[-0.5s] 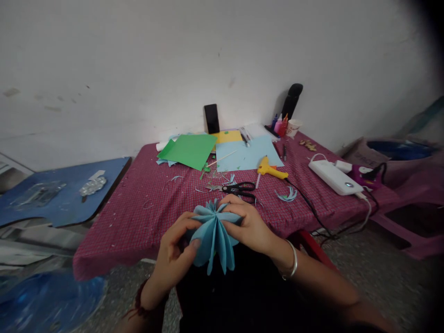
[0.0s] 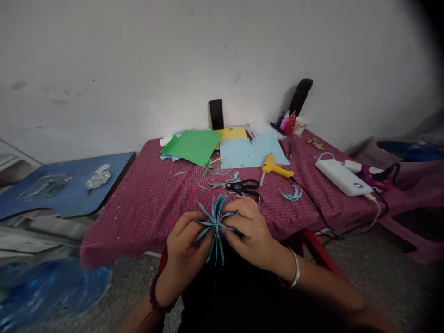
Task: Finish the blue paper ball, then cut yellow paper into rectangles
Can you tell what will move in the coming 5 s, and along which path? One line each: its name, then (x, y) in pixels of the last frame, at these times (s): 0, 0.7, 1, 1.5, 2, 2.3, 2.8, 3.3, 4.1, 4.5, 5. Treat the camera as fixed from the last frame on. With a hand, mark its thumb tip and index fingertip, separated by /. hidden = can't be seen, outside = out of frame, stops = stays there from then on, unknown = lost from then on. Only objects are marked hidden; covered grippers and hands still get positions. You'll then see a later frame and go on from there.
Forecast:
blue paper ball: (217, 227) (207, 215) (209, 217) (211, 227) (221, 237) (222, 247) (223, 236) (225, 214) (209, 221) (211, 223) (212, 229)
left hand: (211, 227)/(213, 233) (202, 218)/(204, 223) (202, 220)/(203, 225) (202, 238)/(210, 238) (212, 243)/(210, 234) (215, 249)/(221, 250) (211, 244)/(203, 219) (218, 239)/(219, 230) (201, 228)/(204, 230) (202, 230)/(208, 233) (204, 234)/(210, 236)
right hand: (225, 226)/(220, 229) (215, 247)/(217, 207) (230, 228)/(222, 205) (228, 230)/(227, 221) (229, 236)/(226, 241) (229, 246)/(227, 250) (229, 230)/(227, 235) (233, 217)/(227, 219) (223, 240)/(214, 231) (236, 230)/(231, 227) (226, 230)/(222, 226)

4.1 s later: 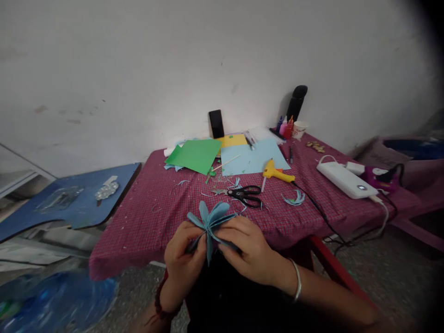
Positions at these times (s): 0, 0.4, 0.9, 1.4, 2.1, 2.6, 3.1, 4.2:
blue paper ball: (210, 228) (212, 230) (213, 236) (219, 244) (218, 244) (223, 251) (225, 234) (219, 240)
left hand: (202, 235)/(206, 238) (204, 238)/(209, 240) (206, 242)/(211, 243) (210, 246)/(216, 248) (211, 244)/(215, 249) (218, 242)/(219, 246) (208, 242)/(217, 233) (212, 242)/(219, 244)
right hand: (223, 247)/(214, 238) (236, 237)/(231, 234) (227, 237)/(222, 233) (224, 241)/(221, 248) (224, 243)/(220, 247) (226, 238)/(225, 245) (231, 223)/(230, 230) (224, 239)/(221, 244)

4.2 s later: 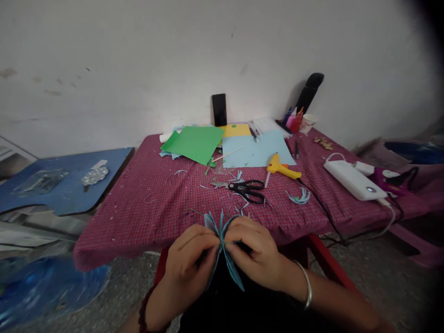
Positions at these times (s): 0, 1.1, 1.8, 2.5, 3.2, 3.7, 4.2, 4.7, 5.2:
blue paper ball: (222, 243) (216, 235) (219, 240) (220, 235) (225, 243) (206, 229) (197, 220) (202, 222) (203, 227)
left hand: (214, 244)/(223, 248) (210, 241)/(218, 242) (210, 248)/(217, 248) (212, 240)/(216, 240) (218, 249)/(227, 256) (191, 230)/(196, 230) (183, 224)/(188, 226) (188, 227)/(195, 230) (188, 229)/(194, 232)
right hand: (228, 242)/(225, 249) (224, 239)/(222, 242) (228, 241)/(225, 244) (231, 239)/(226, 245) (232, 247)/(226, 254) (246, 224)/(241, 219) (229, 225)/(220, 217) (229, 230)/(221, 224) (233, 226)/(225, 229)

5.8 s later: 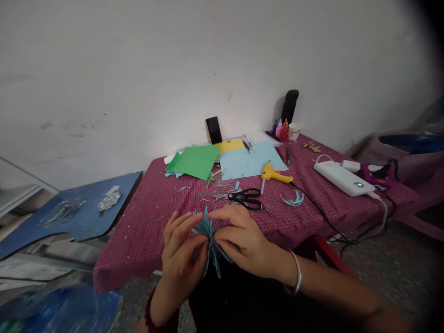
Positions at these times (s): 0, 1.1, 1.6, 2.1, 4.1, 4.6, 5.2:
blue paper ball: (210, 239) (210, 238) (218, 250) (219, 251) hidden (154, 210) (135, 181)
left hand: (202, 238)/(207, 242) (196, 242)/(202, 246) (206, 245)/(213, 249) (208, 251)/(216, 256) unknown
right hand: (219, 237)/(216, 243) (229, 237)/(221, 232) (224, 248)/(221, 252) (223, 251)/(223, 259) (211, 219)/(200, 216) (167, 193)/(161, 195) (143, 178)/(144, 180)

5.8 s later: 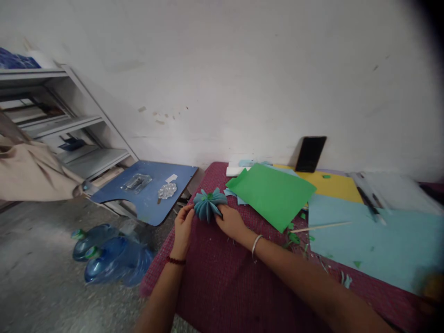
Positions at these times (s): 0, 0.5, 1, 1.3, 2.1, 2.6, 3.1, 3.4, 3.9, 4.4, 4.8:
left hand: (194, 210)/(194, 206) (196, 213)/(193, 207) (209, 212)/(208, 216) (208, 214)/(208, 217) (197, 213)/(201, 217) (201, 214)/(201, 216) (204, 211)/(205, 212) (205, 212)/(205, 214) (206, 215)/(209, 218) stops
right hand: (216, 214)/(214, 212) (221, 222)/(221, 217) (213, 209)/(218, 205) (215, 206)/(217, 208) (229, 197)/(225, 199) (224, 210)/(221, 209) (217, 210)/(212, 207) (218, 210)/(214, 209) (229, 204)/(226, 204) (221, 200)/(222, 208) (217, 206)/(222, 210)

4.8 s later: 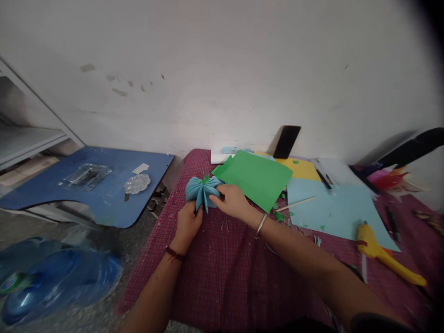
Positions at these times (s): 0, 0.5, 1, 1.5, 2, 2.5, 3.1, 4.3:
left hand: (200, 206)/(200, 211) (205, 207)/(205, 204) (192, 203)/(194, 209) (182, 204)/(187, 209) (197, 208)/(197, 206) (191, 201)/(194, 200) (191, 200)/(193, 198) (197, 201)/(199, 202)
right hand: (211, 195)/(216, 199) (213, 195)/(211, 195) (214, 202)/(211, 202) (228, 198)/(228, 202) (216, 202)/(213, 202) (215, 201)/(211, 199) (220, 194)/(213, 182) (207, 203)/(197, 192)

